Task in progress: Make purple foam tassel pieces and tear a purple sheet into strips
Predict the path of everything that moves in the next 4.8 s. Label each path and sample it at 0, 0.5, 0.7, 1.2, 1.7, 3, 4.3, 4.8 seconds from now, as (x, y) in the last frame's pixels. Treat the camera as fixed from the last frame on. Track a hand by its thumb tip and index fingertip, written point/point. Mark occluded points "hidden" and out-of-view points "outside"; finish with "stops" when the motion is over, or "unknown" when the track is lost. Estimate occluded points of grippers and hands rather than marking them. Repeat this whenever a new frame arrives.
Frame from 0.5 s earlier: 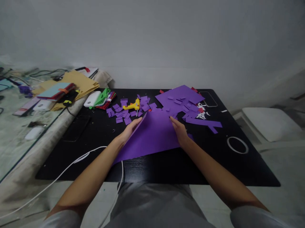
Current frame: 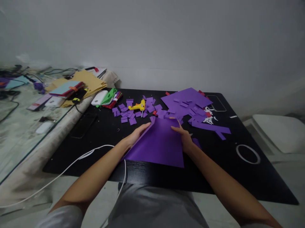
large purple paper sheet: (158, 142) (155, 145) (156, 147) (153, 147) (153, 148) (151, 149) (151, 149) (163, 132)
left hand: (150, 123)/(155, 127) (147, 121)/(152, 123) (150, 121)/(156, 124) (154, 125)/(152, 125) (153, 125)/(155, 123) (154, 135)/(151, 127) (153, 135)/(150, 127) (155, 113)/(157, 100)
right hand: (171, 127)/(170, 118) (168, 130)/(168, 120) (167, 132)/(164, 123) (165, 132)/(172, 118) (164, 132)/(169, 123) (167, 133)/(168, 130) (167, 133)/(168, 129) (174, 117)/(178, 110)

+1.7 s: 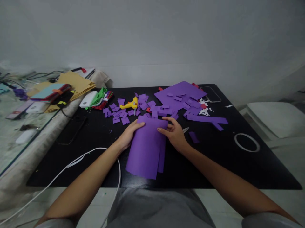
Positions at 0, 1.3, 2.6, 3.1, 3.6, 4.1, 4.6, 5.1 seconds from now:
large purple paper sheet: (147, 147) (145, 149) (145, 148) (153, 128) (154, 123) (156, 120) (158, 121) (156, 119)
left hand: (145, 123)/(148, 120) (148, 133)/(145, 125) (147, 133)/(143, 124) (142, 107)/(143, 93) (144, 96)/(151, 87) (143, 96)/(145, 85) (145, 98)/(147, 85) (144, 97)/(150, 84)
right hand: (158, 129)/(162, 119) (161, 129)/(162, 126) (161, 129)/(162, 125) (164, 109)/(168, 102) (151, 93)/(154, 87) (151, 92)/(154, 85) (153, 90)/(153, 84) (155, 89)/(153, 85)

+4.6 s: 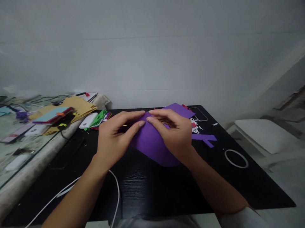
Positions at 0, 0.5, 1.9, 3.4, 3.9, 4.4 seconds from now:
large purple paper sheet: (152, 142) (151, 140) (154, 144) (158, 128) (156, 123) (155, 125)
left hand: (142, 123)/(144, 113) (141, 123)/(145, 114) (142, 124)/(144, 116) (132, 111)/(127, 108) (126, 107)/(126, 107) (130, 108)/(127, 117)
right hand: (148, 118)/(148, 113) (149, 117)/(148, 114) (150, 118)/(147, 116) (172, 100)/(178, 92) (173, 101)/(182, 92) (173, 101)/(183, 92)

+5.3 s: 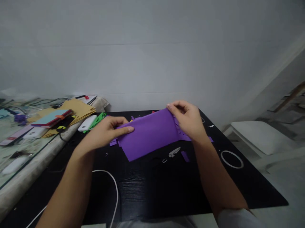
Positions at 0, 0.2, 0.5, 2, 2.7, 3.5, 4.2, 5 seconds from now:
large purple paper sheet: (149, 134) (143, 123) (140, 142) (144, 141) (144, 141) stops
left hand: (135, 130)/(128, 135) (120, 112)/(115, 116) (139, 127)/(136, 128) (143, 124)/(142, 120) (141, 127)/(144, 121) stops
right hand: (166, 104)/(166, 109) (170, 105)/(171, 110) (144, 135)/(142, 112) (149, 123)/(148, 119) (150, 124)/(147, 121) (153, 125)/(148, 123) stops

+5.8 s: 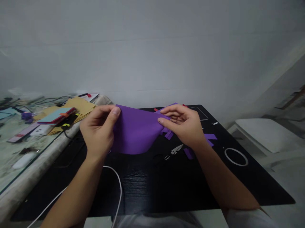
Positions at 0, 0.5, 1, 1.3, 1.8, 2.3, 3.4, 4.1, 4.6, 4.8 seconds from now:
large purple paper sheet: (136, 130) (136, 133) (136, 133) (136, 133) (138, 165) (129, 162) (143, 164) (145, 164) stops
left hand: (118, 108)/(118, 109) (117, 107)/(117, 108) (117, 106)/(117, 107) (116, 106)/(117, 107) (144, 131)/(137, 135) (120, 139)/(115, 144) (135, 151)/(135, 145) (143, 163)/(145, 153) (145, 165)/(146, 154) (145, 165)/(145, 153)
right hand: (157, 121)/(160, 113) (159, 116)/(162, 112) (158, 113)/(160, 113) (155, 114)/(159, 117) (135, 139)/(139, 137) (164, 152)/(163, 154) (147, 162)/(142, 154) (149, 162)/(143, 153) (147, 166)/(144, 154) (148, 166)/(145, 152)

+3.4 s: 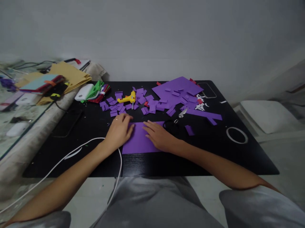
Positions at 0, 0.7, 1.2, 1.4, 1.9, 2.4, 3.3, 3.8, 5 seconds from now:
left hand: (134, 125)/(134, 120) (142, 137)/(145, 128) (144, 139)/(145, 128) (144, 138)/(144, 128) (146, 137)/(145, 125) (140, 134)/(136, 122) (118, 107)/(115, 111) (141, 124)/(137, 128) (140, 124)/(137, 128)
right hand: (146, 136)/(141, 129) (148, 136)/(143, 128) (146, 139)/(143, 128) (147, 140)/(145, 126) (153, 138)/(155, 125) (153, 138)/(155, 125) (153, 137)/(155, 125) (151, 128)/(152, 127) (162, 121)/(165, 123)

